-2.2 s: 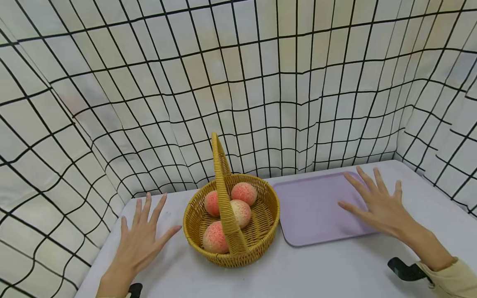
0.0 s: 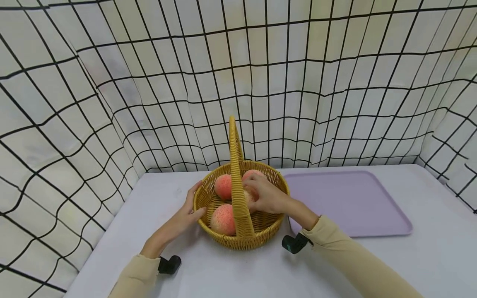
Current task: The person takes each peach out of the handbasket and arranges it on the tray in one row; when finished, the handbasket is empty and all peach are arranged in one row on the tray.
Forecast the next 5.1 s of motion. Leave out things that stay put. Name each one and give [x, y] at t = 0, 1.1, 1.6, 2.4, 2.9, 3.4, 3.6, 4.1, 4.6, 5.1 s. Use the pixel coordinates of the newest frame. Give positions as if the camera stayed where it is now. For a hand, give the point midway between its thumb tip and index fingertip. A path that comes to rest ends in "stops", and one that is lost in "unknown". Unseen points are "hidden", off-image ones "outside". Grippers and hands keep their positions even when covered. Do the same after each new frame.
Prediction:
pink and pale yellow peach: [247, 198] [250, 201] [275, 173] [314, 183] [306, 194] [300, 194] stops
right hand: [233, 198] [236, 202] [262, 173] [299, 183] [292, 193] [283, 193] [284, 194] [286, 195] [288, 186] [240, 200]

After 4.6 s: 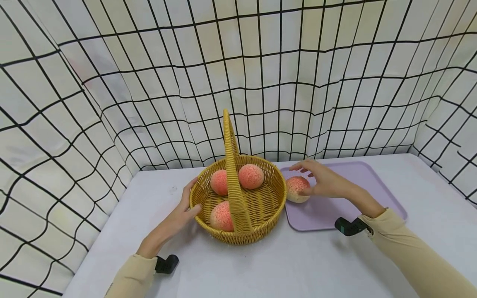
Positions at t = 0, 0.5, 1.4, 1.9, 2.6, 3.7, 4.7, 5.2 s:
pink speckled peach: [222, 217] [222, 217] [222, 218] [240, 195] [324, 169] [326, 186] stops
right hand: [284, 181] [236, 196] [209, 220] [225, 199] [307, 170] [310, 187] [278, 157] [237, 166]

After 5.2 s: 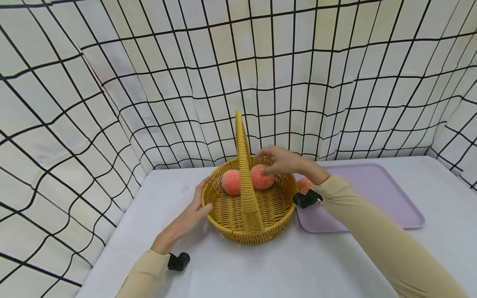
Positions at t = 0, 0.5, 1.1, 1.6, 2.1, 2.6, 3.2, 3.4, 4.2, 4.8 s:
pink speckled peach: [262, 176] [262, 180] [261, 192] [282, 173] [365, 174] [378, 189] [368, 187] [368, 188] [364, 187] [364, 187]
right hand: [248, 166] [248, 177] [244, 195] [268, 174] [349, 172] [363, 183] [352, 182] [353, 182] [276, 151] [224, 176]

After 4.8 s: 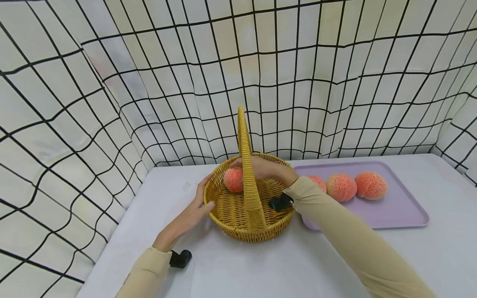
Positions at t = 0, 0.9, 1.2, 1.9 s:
pink speckled peach: [235, 180] [235, 186] [243, 180] [348, 168]
right hand: [226, 173] [223, 184] [231, 179] [332, 168]

